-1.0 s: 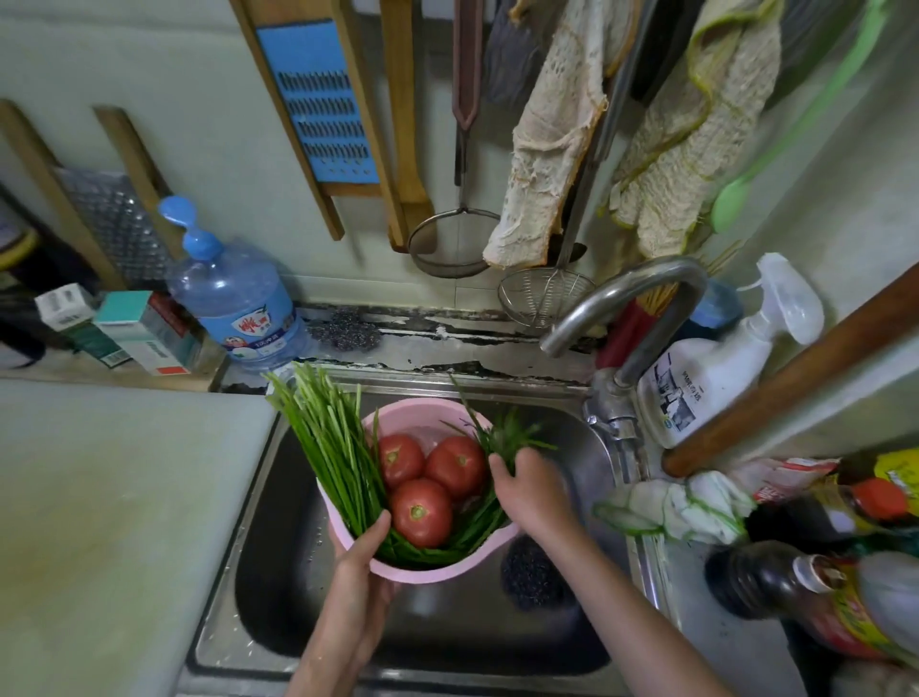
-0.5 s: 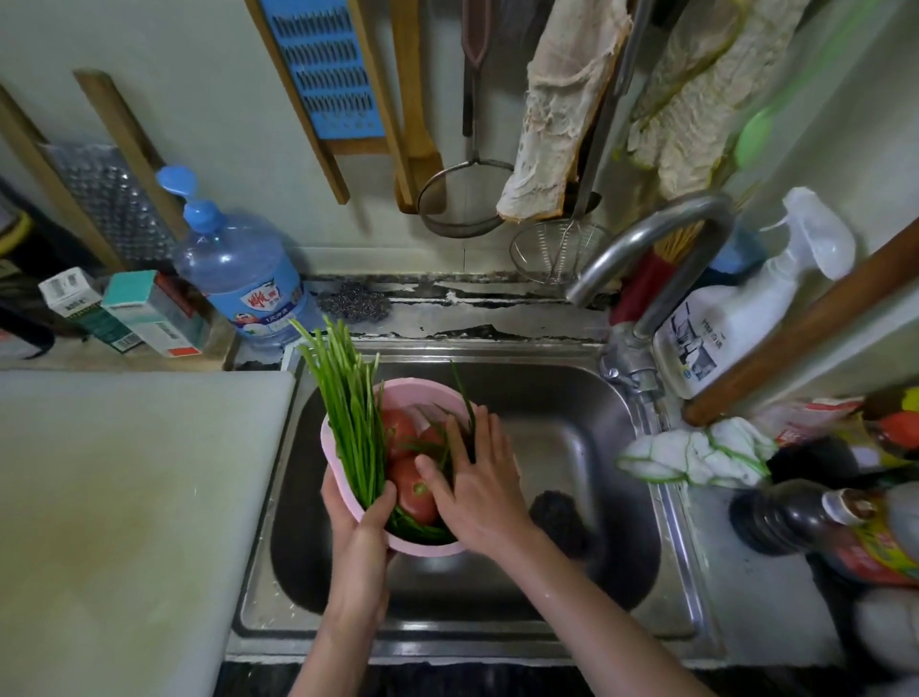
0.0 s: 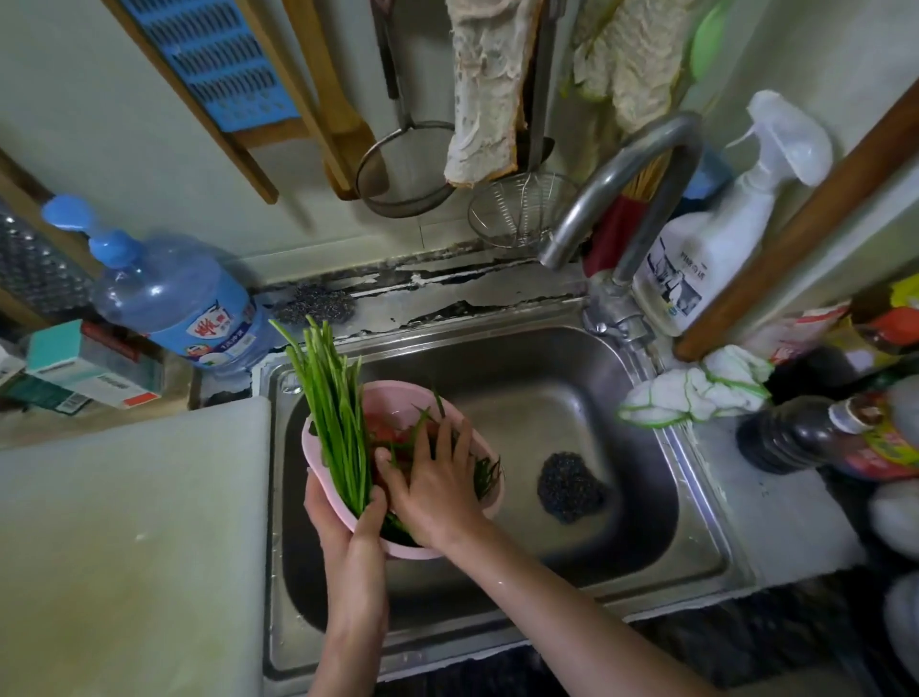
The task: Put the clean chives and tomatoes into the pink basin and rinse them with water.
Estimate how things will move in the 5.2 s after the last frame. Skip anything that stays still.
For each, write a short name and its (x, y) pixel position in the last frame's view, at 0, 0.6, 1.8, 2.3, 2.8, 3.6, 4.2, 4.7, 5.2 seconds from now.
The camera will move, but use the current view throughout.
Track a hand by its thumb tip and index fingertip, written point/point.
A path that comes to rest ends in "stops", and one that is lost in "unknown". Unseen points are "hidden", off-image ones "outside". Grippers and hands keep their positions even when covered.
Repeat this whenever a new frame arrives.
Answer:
pink plastic basin: (402, 469) (407, 471) (451, 447) (449, 442) (439, 442) (437, 453) (441, 459) (441, 465) (457, 488)
bunch of green chives: (342, 438) (361, 430) (437, 393) (438, 384) (449, 384) (457, 394) (472, 400) (474, 399) (451, 425)
left hand: (386, 487)/(330, 444) (394, 486)/(339, 447) (471, 455)/(403, 407) (462, 450)/(400, 403) (459, 446)/(395, 395) (460, 457)/(402, 404) (474, 464)/(416, 413) (478, 470)/(416, 414) (472, 489)/(406, 445)
right hand: (387, 453)/(424, 409) (385, 461)/(422, 421) (439, 439)/(458, 410) (442, 435)/(461, 405) (441, 435)/(456, 406) (443, 444)/(459, 416) (451, 452)/(457, 423) (454, 455)/(448, 438) (449, 475)/(462, 455)

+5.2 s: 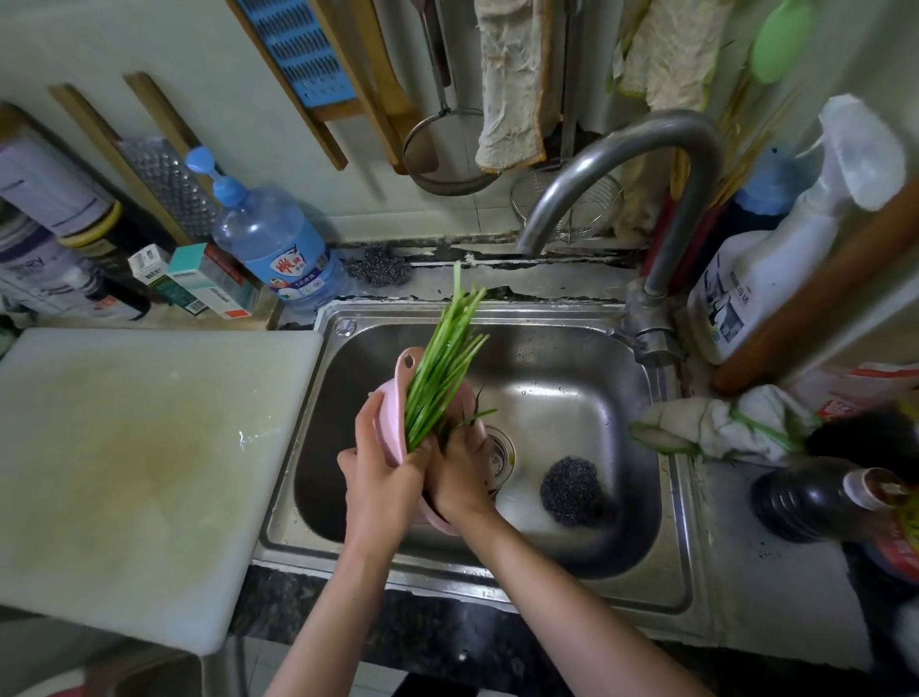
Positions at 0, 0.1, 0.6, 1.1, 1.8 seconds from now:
pink plastic basin: (427, 438) (430, 441) (324, 437) (149, 451) (151, 429)
bunch of green chives: (437, 384) (413, 385) (261, 432) (89, 441) (104, 426)
red tomato: hidden hidden (323, 457) (138, 472) (142, 448)
red tomato: hidden hidden (311, 413) (132, 427) (134, 406)
red tomato: hidden hidden (364, 419) (177, 440) (170, 414)
left hand: (429, 438)/(385, 386) (421, 441)/(376, 394) (282, 454)/(287, 427) (105, 463)/(136, 441) (116, 451)/(128, 432)
right hand: (424, 426)/(453, 418) (416, 427)/(466, 404) (393, 380)/(432, 355) (222, 451)/(204, 450) (206, 422)/(195, 422)

